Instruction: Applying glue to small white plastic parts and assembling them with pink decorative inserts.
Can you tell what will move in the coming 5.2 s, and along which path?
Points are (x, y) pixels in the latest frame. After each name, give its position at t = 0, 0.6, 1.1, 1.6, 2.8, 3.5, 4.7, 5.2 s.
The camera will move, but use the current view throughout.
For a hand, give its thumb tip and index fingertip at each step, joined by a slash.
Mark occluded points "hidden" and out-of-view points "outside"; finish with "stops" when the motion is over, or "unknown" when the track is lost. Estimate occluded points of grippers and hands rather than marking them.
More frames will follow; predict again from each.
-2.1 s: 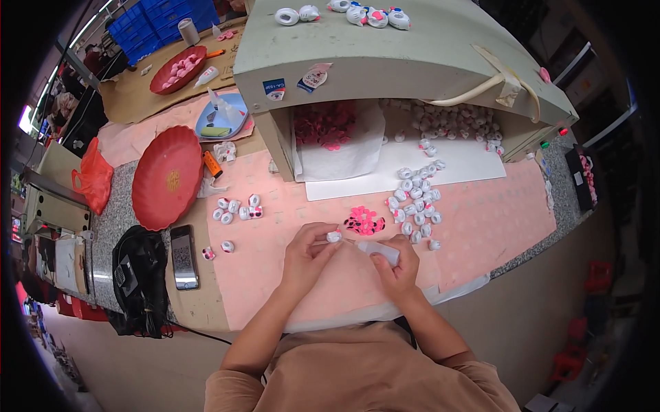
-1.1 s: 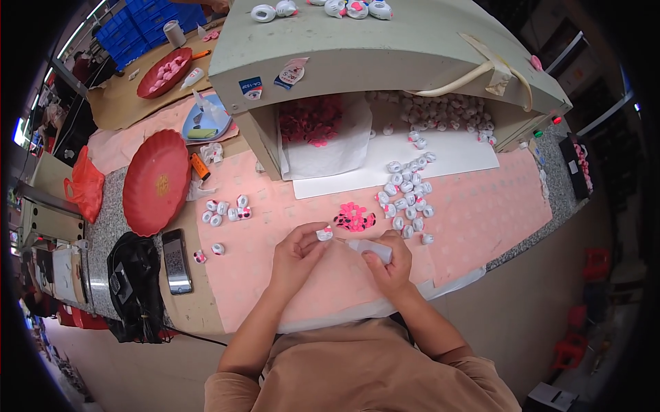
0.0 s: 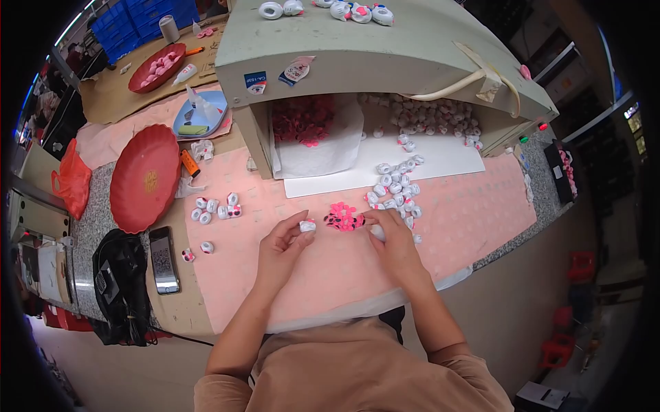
translucent glue bottle: (377, 232) (369, 238) (363, 239) (358, 240) (398, 235) (363, 251) stops
small white plastic part: (307, 226) (325, 240) (327, 244) (330, 241) (226, 270) stops
small white plastic part: (371, 197) (371, 197) (371, 197) (371, 197) (365, 192) (311, 241) stops
pink and black insert: (360, 219) (335, 243) (331, 246) (335, 241) hidden hidden hidden hidden
left hand: (310, 236)/(306, 213) (323, 250)/(325, 228) (326, 253)/(332, 233) (323, 249)/(328, 233) (362, 206)/(369, 188) (314, 250)/(309, 233) stops
right hand: (373, 231)/(375, 218) (347, 245)/(345, 241) (341, 247)/(346, 244) (334, 250)/(336, 237) (393, 239)/(393, 233) (356, 254)/(365, 244) stops

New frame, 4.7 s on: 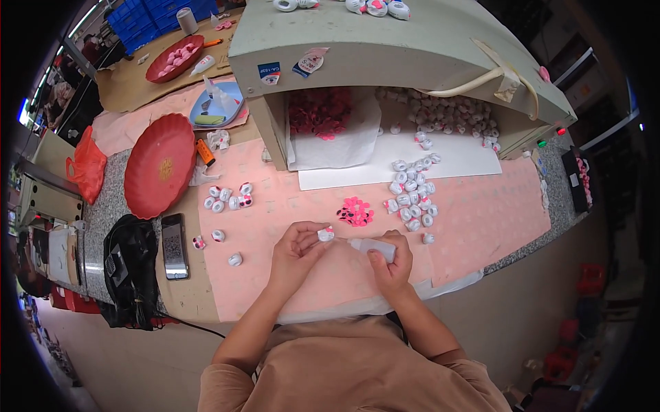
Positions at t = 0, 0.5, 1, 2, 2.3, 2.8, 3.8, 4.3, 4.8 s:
translucent glue bottle: (375, 248) (374, 248) (387, 226) (365, 235) (363, 237) (360, 240) (426, 229) (368, 246) (366, 247)
small white plastic part: (326, 235) (324, 233) (316, 227) (333, 239) (332, 240) (330, 242) (214, 221) stops
small white plastic part: (391, 206) (391, 206) (391, 206) (391, 206) (391, 206) (391, 206) (384, 197) (318, 232) (319, 234)
pink and black insert: hidden hidden (368, 217) (334, 242) (338, 240) (333, 243) hidden hidden hidden
left hand: (326, 245)/(320, 227) (325, 244)/(319, 227) (317, 238)/(312, 221) (331, 249)/(331, 229) (328, 248)/(329, 230) (317, 244)/(319, 233) (383, 206)/(389, 191) (320, 241)/(315, 223) (321, 244)/(316, 227)
right hand: (369, 250)/(379, 242) (369, 248)/(379, 243) (378, 226)/(383, 216) (346, 243)/(346, 240) (341, 247)/(346, 238) (341, 247)/(339, 238) (429, 231)/(423, 225) (360, 250)/(370, 237) (356, 251)/(365, 239)

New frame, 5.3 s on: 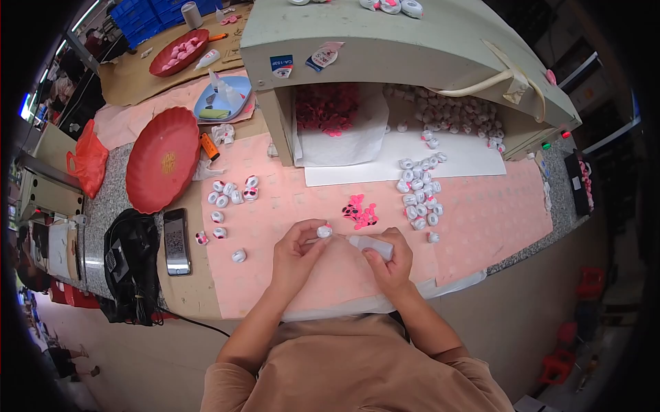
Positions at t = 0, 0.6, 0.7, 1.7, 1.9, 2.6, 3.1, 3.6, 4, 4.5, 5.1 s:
translucent glue bottle: (373, 246) (375, 245) (376, 244) (384, 231) (393, 233) (372, 239) (369, 242) (374, 242) (405, 248) (412, 238) (376, 247)
small white plastic part: (324, 231) (323, 231) (323, 231) (324, 232) (324, 232) (337, 242) (338, 241) (326, 237) (260, 204) stops
small white plastic part: hidden hidden hidden hidden hidden hidden hidden hidden hidden (355, 211) (328, 229)
pink and black insert: hidden hidden hidden (366, 222) (369, 225) (340, 244) (345, 242) (333, 238) hidden hidden hidden
right hand: (362, 249)/(373, 239) (363, 249)/(374, 239) (364, 248)/(375, 239) (380, 235)/(378, 219) (377, 235)/(377, 223) (350, 248)/(350, 244) (345, 250)/(350, 239) (353, 247)/(350, 237) (389, 250)/(396, 239) (412, 240)/(412, 235) (366, 249)/(378, 240)

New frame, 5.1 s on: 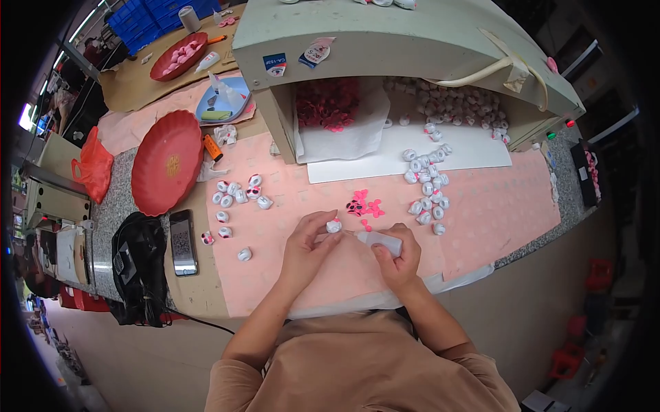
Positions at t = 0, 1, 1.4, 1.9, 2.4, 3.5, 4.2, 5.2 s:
translucent glue bottle: (382, 242) (382, 242) (384, 242) (386, 241) (395, 221) (384, 231) (377, 237) (422, 239)
small white plastic part: (333, 226) (337, 227) (337, 226) (338, 226) (332, 222) (341, 235) (346, 234) (249, 226)
pink and black insert: hidden hidden hidden hidden hidden (351, 238) (352, 235) (282, 225)
left hand: (337, 236)/(335, 210) (338, 240)/(337, 218) (337, 239)/(337, 218) (336, 239)/(336, 218) (330, 234)/(329, 211) (340, 244)/(344, 221) (340, 243)/(345, 227) (410, 211)/(412, 195)
right hand: (371, 244)/(383, 235) (372, 244)/(381, 236) (373, 243)/(384, 236) (375, 242)/(385, 235) (383, 231)/(394, 223) (360, 238)/(359, 236) (354, 243)/(356, 233) (403, 245)/(413, 231)

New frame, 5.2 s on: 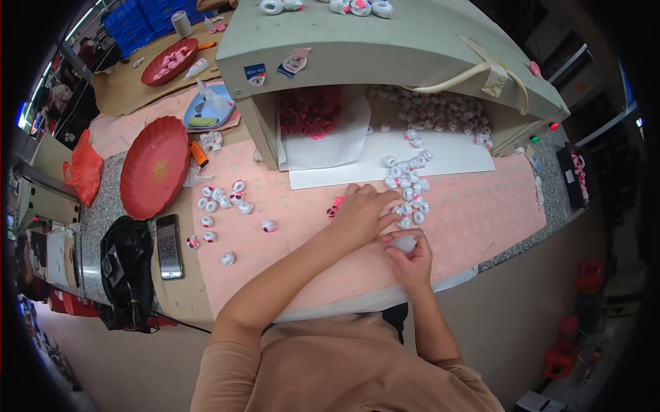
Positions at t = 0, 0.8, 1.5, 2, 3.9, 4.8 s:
translucent glue bottle: (403, 243) (370, 245) (359, 250) (360, 251) (373, 236) (363, 243)
small white plastic part: (397, 210) (309, 235) (313, 236) (315, 236) (320, 236) (326, 244)
pink and black insert: hidden hidden hidden hidden (339, 235) (331, 248)
left hand: (391, 216)/(393, 200) (310, 242)/(309, 223) (316, 244)/(318, 223) (315, 246)/(318, 225) (318, 248)/(319, 224) (323, 253)/(327, 231)
right hand: (384, 249)/(394, 235) (366, 246)/(374, 236) (348, 254)/(358, 243) (348, 254)/(359, 244) (353, 238)/(355, 233) (343, 250)/(342, 248)

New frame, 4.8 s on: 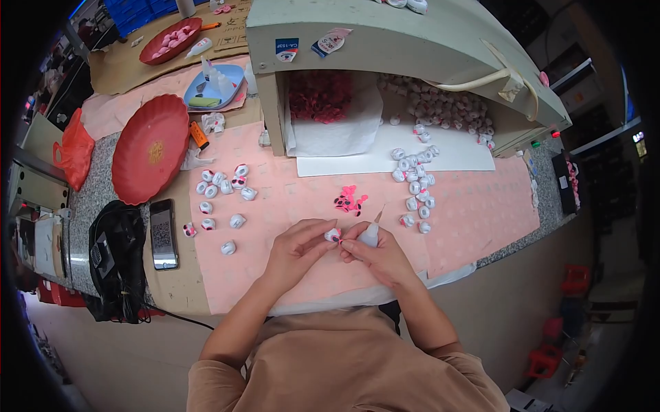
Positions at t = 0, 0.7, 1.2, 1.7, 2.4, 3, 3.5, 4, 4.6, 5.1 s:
translucent glue bottle: (369, 235) (361, 238) (359, 236) (428, 237) (422, 226) (370, 240) (365, 243) (365, 245) (369, 243) (370, 242)
small white plastic part: (332, 235) (333, 236) (327, 235) (235, 211) stops
small white plastic part: (424, 227) (424, 227) (424, 227) (424, 227) (281, 219) (322, 223) (325, 224) (326, 224) (328, 222) (331, 221)
pink and black insert: (337, 239) (339, 237) (331, 236) (264, 212) hidden hidden hidden hidden hidden hidden
left hand: (328, 245)/(333, 222) (328, 245)/(334, 227) (319, 240)/(326, 228) (387, 223)/(397, 201) (294, 228)/(296, 207) (316, 235)/(313, 216) stops
right hand: (349, 242)/(348, 239) (338, 246)/(341, 233) (333, 242)/(334, 233) (406, 240)/(417, 227) (426, 227)/(420, 225) (357, 244)/(371, 232) (351, 247)/(365, 233) (351, 250)/(365, 236) (355, 247)/(370, 235) (360, 244)/(371, 234)

